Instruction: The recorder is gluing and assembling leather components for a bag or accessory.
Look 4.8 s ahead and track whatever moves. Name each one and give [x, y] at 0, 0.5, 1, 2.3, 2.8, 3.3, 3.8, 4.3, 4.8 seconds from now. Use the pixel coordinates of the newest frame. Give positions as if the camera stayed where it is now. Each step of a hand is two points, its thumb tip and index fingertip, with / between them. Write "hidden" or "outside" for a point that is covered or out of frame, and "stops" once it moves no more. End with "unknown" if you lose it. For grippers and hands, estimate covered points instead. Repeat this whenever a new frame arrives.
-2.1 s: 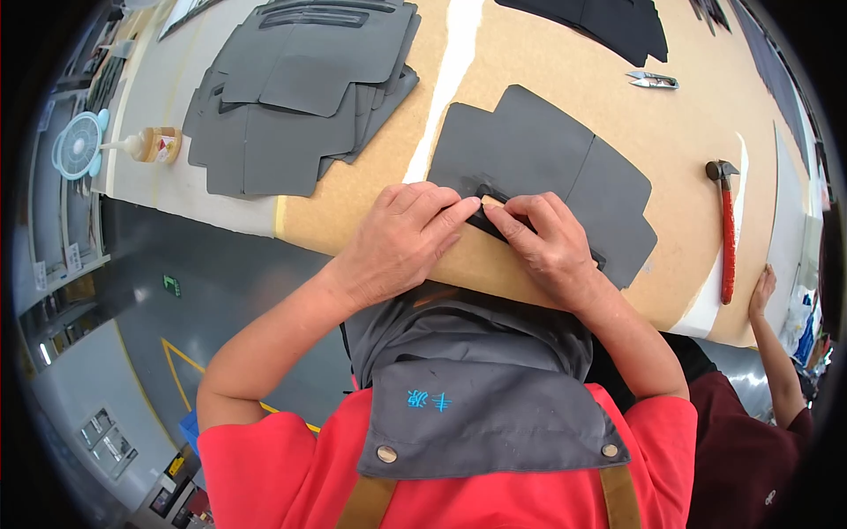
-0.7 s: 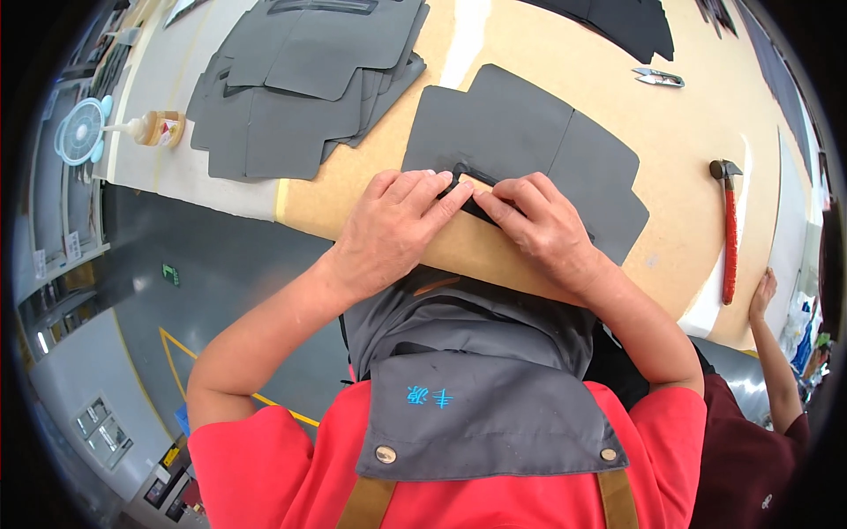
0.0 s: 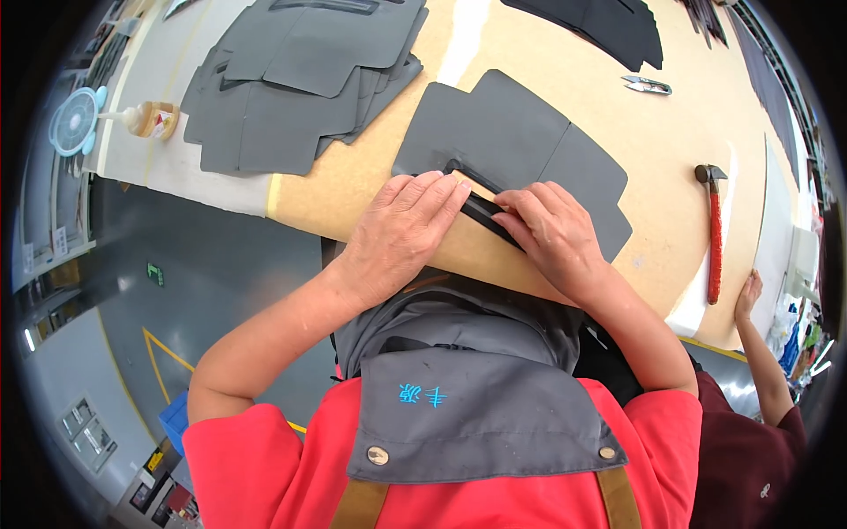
left hand: [433, 221]/[465, 186] [427, 206]/[467, 178] [441, 226]/[471, 191] [445, 244]/[484, 207] [444, 251]/[491, 219] [456, 263]/[495, 229] [451, 262]/[493, 229] [442, 264]/[494, 233] [444, 263]/[500, 231]
right hand: [508, 221]/[505, 201] [509, 216]/[495, 190] [511, 221]/[502, 198] [522, 234]/[516, 217] [526, 253]/[513, 225] [532, 258]/[519, 227] [530, 260]/[518, 225] [530, 254]/[524, 232] [532, 266]/[521, 239]

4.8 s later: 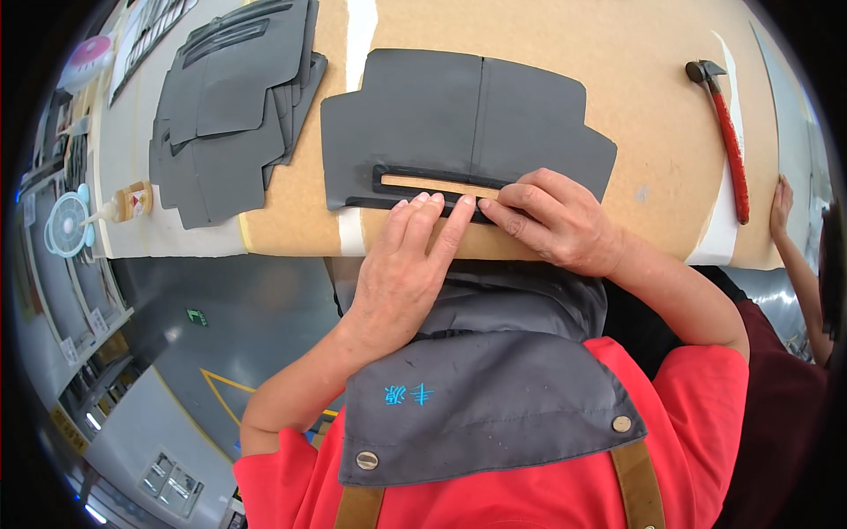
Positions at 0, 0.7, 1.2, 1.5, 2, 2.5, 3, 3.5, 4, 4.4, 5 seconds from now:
slotted leather panel, grey and black: [468, 135] [461, 127] [463, 129] [466, 130] [468, 132] [469, 134] [470, 137] [465, 135] [461, 135] [499, 131] [487, 121]
red-handled hammer: [728, 131] [728, 131] [728, 131] [728, 131] [728, 131] [728, 131] [728, 131] [728, 131] [728, 131] [725, 110] [582, 182]
left hand: [423, 248]/[469, 200] [399, 240]/[458, 195] [446, 245]/[482, 201] [458, 246]/[493, 206] [474, 257]/[505, 215] [478, 260]/[505, 219] [473, 260]/[508, 221] [458, 257]/[510, 213] [469, 256]/[523, 212] [460, 232]/[470, 193] [479, 237]/[470, 186]
right hand: [519, 227]/[495, 202] [518, 218]/[492, 192] [532, 228]/[509, 202] [543, 228]/[523, 205] [543, 227]/[528, 210] [555, 243]/[531, 223] [555, 243]/[532, 224] [550, 231]/[535, 207] [560, 198]/[551, 177] [712, 102]/[724, 104] [561, 195]/[561, 143]

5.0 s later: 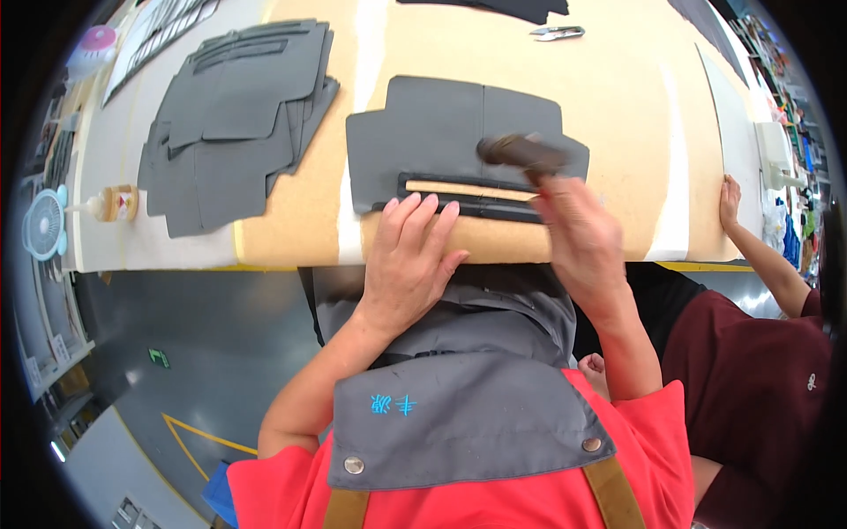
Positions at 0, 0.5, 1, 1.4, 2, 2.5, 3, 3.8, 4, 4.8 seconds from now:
slotted leather panel, grey and black: [468, 145] [466, 147] [468, 148] [469, 215] [463, 125] [457, 79] outside outside outside outside
red-handled hammer: [551, 189] [577, 184] [662, 108] stops
left hand: [462, 248]/[455, 201] [461, 253]/[452, 207] [409, 280]/[380, 192] [354, 286]/[368, 279] [342, 101]/[332, 83] [359, 42]/[344, 28] outside [441, 128]/[440, 105] [446, 124]/[443, 101] [441, 134]/[437, 111]
right hand: [536, 199]/[535, 153] [565, 192]/[565, 157] [554, 225]/[562, 163] [564, 275]/[559, 255] [566, 87]/[555, 83] [559, 51]/[550, 50] outside [457, 17]/[464, 0] [458, 10]/outside outside

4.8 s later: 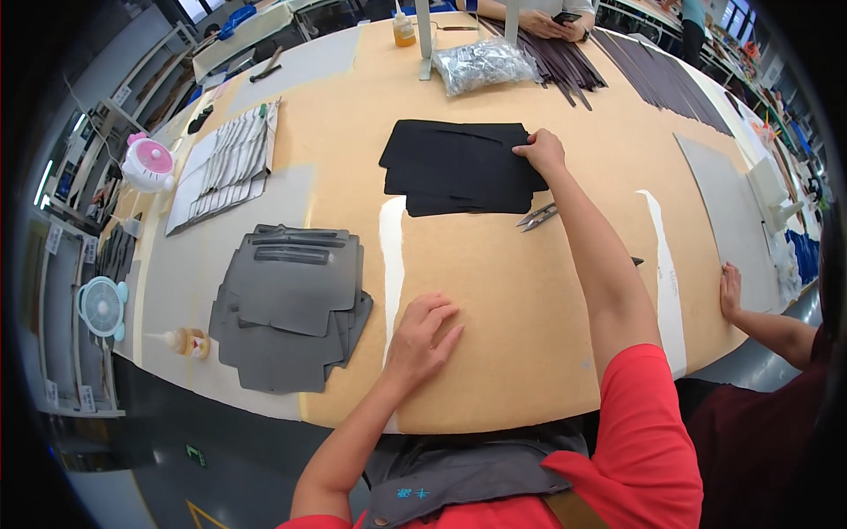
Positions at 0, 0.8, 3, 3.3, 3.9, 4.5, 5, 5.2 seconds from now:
metal thread snips: [537, 217] [537, 217] [537, 217] [550, 220] [566, 232] stops
grey leather panel with glue marks: [292, 283] [292, 283] [292, 283] [292, 283] [292, 283] [292, 283] [298, 276] [277, 266]
left hand: [457, 328]/[453, 310] [458, 324]/[455, 306] [393, 136]/[373, 120] [430, 255]/[431, 231] [429, 282]/[435, 268] [404, 350]/[407, 337] [295, 348]/[284, 336] [295, 346]/[281, 327]
right hand: [518, 151]/[531, 142] [508, 117]/[514, 114] [554, 134]/[559, 130] [558, 216]/[553, 203] [552, 236]/[553, 221] [455, 308]/[448, 293] [330, 322]/[322, 317] [302, 266]/[303, 262]

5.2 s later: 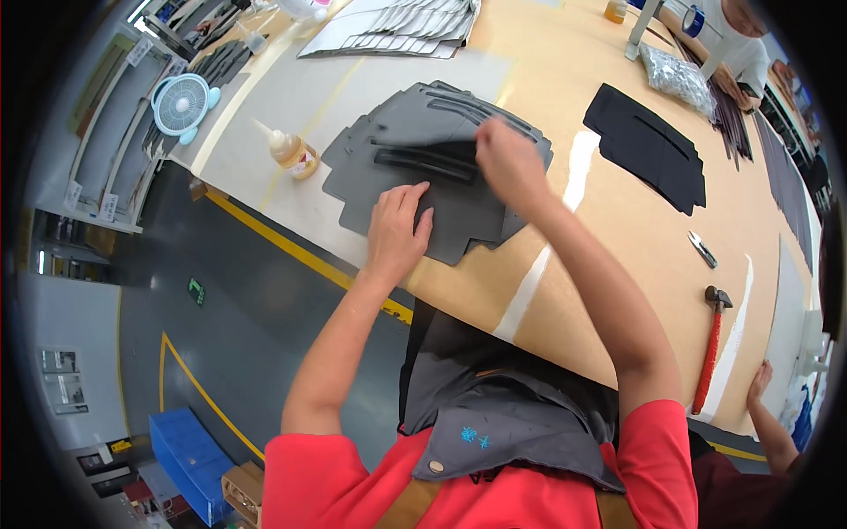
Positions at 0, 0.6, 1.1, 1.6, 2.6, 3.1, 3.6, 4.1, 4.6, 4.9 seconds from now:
grey leather panel with glue marks: [457, 126] [599, 257] [623, 316] [608, 330] [607, 333] [601, 333] [598, 324] [589, 325] [585, 327] [580, 325]
left hand: [427, 212]/[425, 186] [448, 197]/[449, 172] [576, 330]/[587, 301] [587, 307]/[598, 271] [585, 315]/[593, 269] [582, 319]/[587, 271] [578, 297]/[584, 248] [587, 289]/[592, 252] [584, 297]/[591, 262] [590, 305]/[597, 268]
right hand: [484, 139]/[486, 136] [594, 327]/[589, 323] [651, 290]/[669, 273] [625, 283]/[630, 276] [608, 288]/[603, 265] [597, 288]/[596, 259] [603, 267]/[602, 248] [606, 280]/[600, 253] [606, 289]/[600, 273] [611, 292]/[608, 276]

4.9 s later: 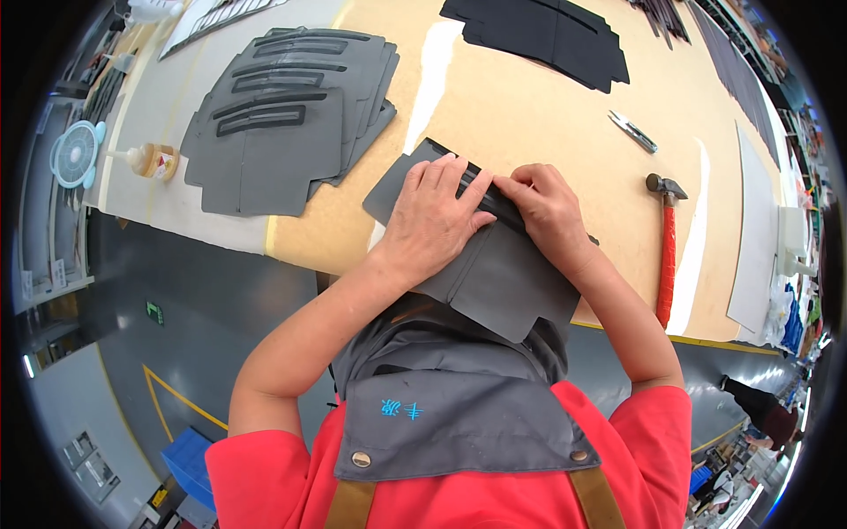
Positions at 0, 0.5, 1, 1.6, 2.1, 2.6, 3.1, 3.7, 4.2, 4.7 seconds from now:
metal thread snips: [633, 131] [633, 131] [633, 131] [633, 131] [633, 131] [633, 131] [633, 131] [633, 131] [626, 104] [537, 175]
grey leather panel with glue marks: [476, 243] [481, 245] [479, 243] [475, 245] [469, 247] [470, 244] [468, 241] [468, 243] [487, 245] [511, 225]
left hand: [486, 216]/[483, 170] [494, 224]/[491, 176] [503, 234]/[508, 189] [505, 235]/[514, 196] [517, 246]/[526, 206] [532, 262]/[533, 214] [544, 273]/[549, 229] [545, 260]/[552, 219] [471, 201]/[470, 180] [483, 197]/[483, 196]
right hand: [512, 196]/[502, 177] [525, 212]/[512, 193] [532, 215]/[521, 196] [540, 224]/[527, 204] [550, 235]/[535, 215] [562, 243]/[552, 225] [567, 254]/[558, 236] [576, 237]/[574, 213] [621, 119]/[629, 117] [527, 185]/[517, 189]

